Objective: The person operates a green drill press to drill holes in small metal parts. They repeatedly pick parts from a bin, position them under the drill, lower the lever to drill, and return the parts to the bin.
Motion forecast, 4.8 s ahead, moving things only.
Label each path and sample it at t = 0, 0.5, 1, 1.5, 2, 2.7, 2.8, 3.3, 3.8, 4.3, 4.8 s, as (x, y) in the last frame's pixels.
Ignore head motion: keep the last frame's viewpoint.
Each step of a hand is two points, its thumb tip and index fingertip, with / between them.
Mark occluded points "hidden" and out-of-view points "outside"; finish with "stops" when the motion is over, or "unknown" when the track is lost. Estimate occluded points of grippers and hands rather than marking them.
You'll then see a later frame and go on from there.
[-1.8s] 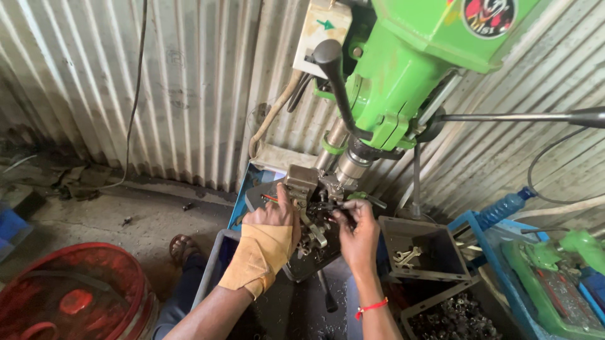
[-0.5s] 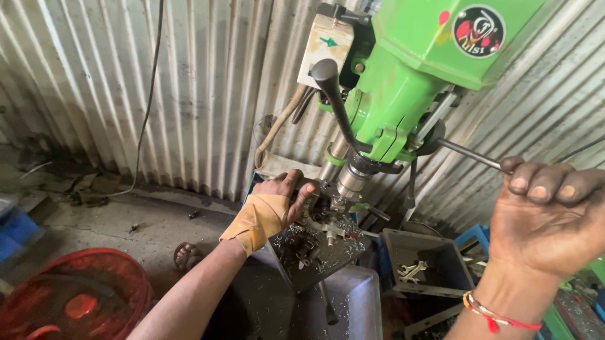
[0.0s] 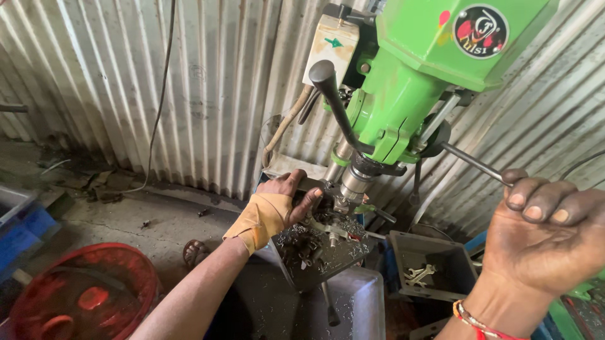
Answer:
drill press feed lever with black knob: (492, 173) (488, 180) (487, 182) (485, 185) (467, 197) (528, 134) stops
metal toggle clamp: (320, 225) (318, 225) (318, 226) (319, 225) (319, 225) (306, 230) (305, 229) (304, 230) (305, 230) (305, 226) (319, 225)
small dark metal part: (341, 208) (341, 208) (341, 208) (341, 208) (341, 208) (342, 229) (368, 250) hidden hidden hidden hidden
small dark metal part: hidden hidden hidden hidden hidden hidden hidden hidden (328, 222) (339, 210) (340, 208)
left hand: (319, 193)/(302, 179) (318, 192)/(301, 178) (318, 193)/(300, 177) (319, 193)/(300, 175) (319, 192)/(300, 174) (303, 228)/(278, 204) (303, 229)/(279, 204) (304, 228)/(280, 204) (305, 228)/(281, 203) (306, 229)/(281, 204) (309, 184)/(301, 163)
right hand: (604, 219)/(551, 232) (599, 229)/(542, 244) (598, 235)/(537, 252) (591, 237)/(531, 256) (551, 250)/(501, 268) (348, 241)/(350, 231) (379, 264)/(381, 254) (316, 262)/(327, 250) (333, 230)/(342, 222) (341, 224)/(341, 214) (561, 187)/(551, 190)

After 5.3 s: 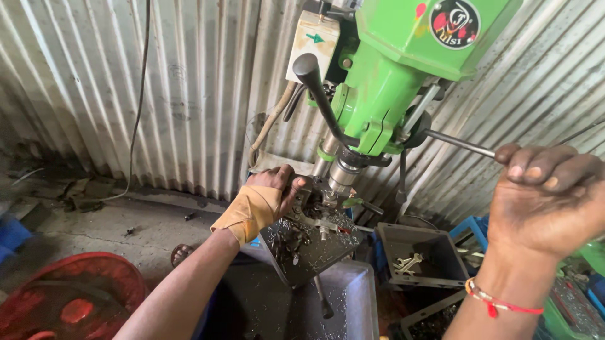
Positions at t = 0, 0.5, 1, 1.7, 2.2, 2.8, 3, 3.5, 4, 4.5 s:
drill press feed lever with black knob: (482, 151) (478, 161) (470, 165) (463, 169) (463, 172) (463, 174) (463, 175) (451, 185) (504, 120) (504, 120)
metal toggle clamp: (310, 220) (309, 221) (306, 221) (305, 220) (306, 221) (307, 222) (308, 222) (309, 221) (292, 230) (295, 231)
small dark metal part: (330, 202) (330, 202) (330, 202) (330, 202) (330, 202) (330, 202) (330, 202) (330, 202) (323, 208) (366, 263)
left hand: (302, 180)/(289, 176) (301, 180)/(287, 176) (299, 181)/(287, 177) (299, 180)/(286, 177) (298, 181)/(284, 175) (299, 181)/(285, 176) (300, 182)/(284, 175) (301, 181)/(286, 174) (281, 228)/(268, 229) (283, 226)/(271, 230)
right hand: outside/(550, 202) outside/(542, 222) outside/(531, 230) (587, 205)/(521, 237) (582, 212)/(516, 244) (582, 217)/(512, 250) (576, 217)/(512, 251) (525, 232)/(484, 249) (337, 210)/(327, 210) (391, 254)/(369, 247)

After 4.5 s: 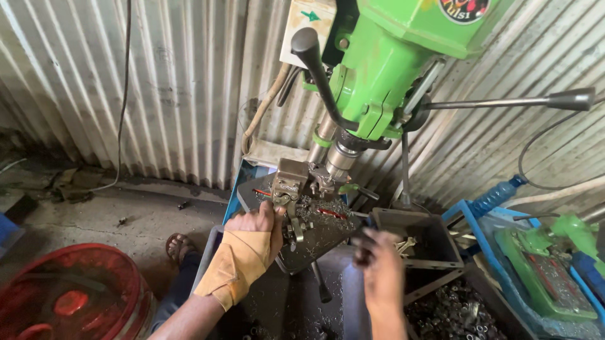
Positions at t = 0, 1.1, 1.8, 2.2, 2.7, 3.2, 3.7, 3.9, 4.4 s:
drill press feed lever with black knob: (506, 103) (506, 103) (506, 103) (484, 136) (474, 147) (470, 152) (467, 157) (467, 157) (462, 163)
metal toggle clamp: (292, 217) (291, 217) (306, 207) stops
left hand: (280, 212)/(268, 217) (279, 212)/(267, 215) (301, 172)/(289, 162) (303, 170)/(287, 161) (299, 172)/(285, 163) stops
right hand: (387, 238)/(365, 232) (328, 200)/(326, 198) outside/(580, 74) (577, 156)/(552, 150) (568, 180)/(539, 181) (572, 193)/(532, 204) (574, 202)/(526, 221) (574, 205)/(522, 226) (567, 211)/(504, 231)

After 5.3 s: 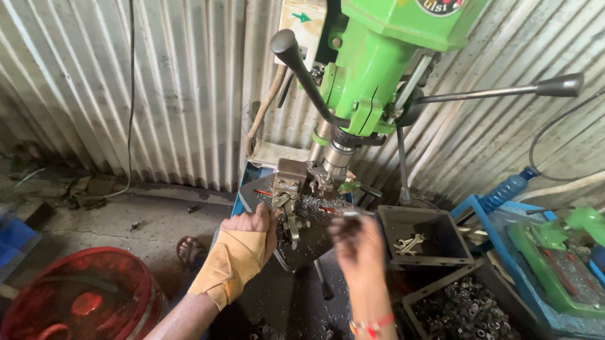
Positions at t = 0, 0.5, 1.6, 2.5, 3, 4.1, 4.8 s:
drill press feed lever with black knob: (494, 93) (494, 93) (494, 93) (476, 133) (468, 142) (463, 151) (455, 157)
metal toggle clamp: (290, 217) (291, 216) (305, 208) stops
left hand: (273, 216)/(262, 218) (275, 215)/(264, 216) (285, 174)/(271, 167) (294, 169)/(284, 162) stops
right hand: (361, 209)/(350, 210) (302, 226)/(301, 214) (378, 203)/(380, 203) (596, 150)/(543, 181) (600, 169)/(529, 205) (579, 188)/(516, 218) (555, 200)/(496, 227)

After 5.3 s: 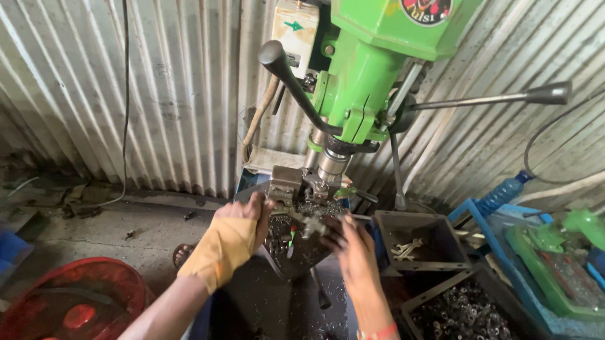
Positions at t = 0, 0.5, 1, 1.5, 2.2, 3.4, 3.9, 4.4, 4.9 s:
drill press feed lever with black knob: (487, 100) (487, 100) (487, 100) (487, 100) (487, 100) (461, 138) (454, 145) (453, 152) (451, 154)
small dark metal part: hidden hidden hidden (321, 214) (319, 199) (320, 193) stops
left hand: (269, 206)/(256, 200) (270, 222)/(259, 219) (274, 219)/(262, 215) (274, 219)/(262, 217) (267, 215)/(256, 215) (288, 172)/(279, 171) stops
right hand: (347, 219)/(338, 214) (429, 262)/(399, 240) (306, 230)/(303, 208) (329, 221)/(329, 210) (323, 206)/(325, 196) outside/(538, 183) (593, 163)/(524, 202) (579, 175)/(516, 213) (572, 184)/(513, 217)

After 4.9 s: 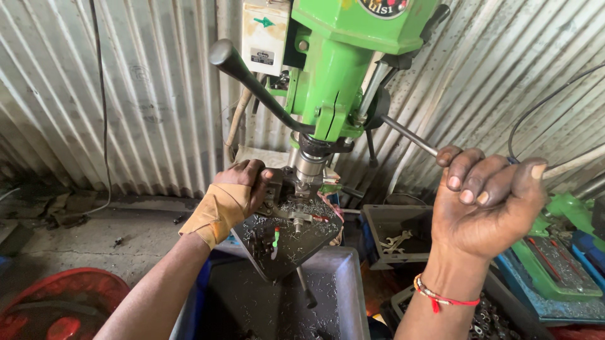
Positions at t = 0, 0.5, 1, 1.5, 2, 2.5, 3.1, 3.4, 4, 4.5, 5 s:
drill press feed lever with black knob: (427, 147) (426, 150) (441, 123) (458, 92) (458, 92) (458, 92) (458, 92) (458, 92) (451, 97) (437, 132) (430, 140)
metal toggle clamp: (283, 213) (283, 214) (283, 212) (264, 228) (266, 228) (260, 227) (266, 224) (279, 221) (285, 212) (285, 211) (281, 213)
small dark metal part: (302, 193) (302, 193) (302, 193) (301, 210) hidden hidden hidden hidden hidden hidden hidden
small dark metal part: hidden hidden hidden hidden hidden hidden (300, 205) (301, 192) stops
left hand: (269, 173)/(261, 170) (270, 173)/(260, 171) (262, 176)/(249, 169) (249, 225)/(236, 237) (249, 224)/(237, 237) (245, 225)/(234, 234) (250, 223)/(239, 238) (239, 209)/(226, 219) (272, 174)/(264, 171) (273, 172)/(262, 167) (269, 174)/(259, 169)
right hand: (544, 173)/(489, 208) (543, 179)/(485, 213) (436, 223)/(431, 211) (309, 202)/(299, 204) (294, 245)/(302, 235) (303, 243)/(308, 227) (305, 211)/(304, 206) (309, 211)/(309, 206) outside/(537, 93) (572, 143)/(508, 185) (561, 164)/(498, 202)

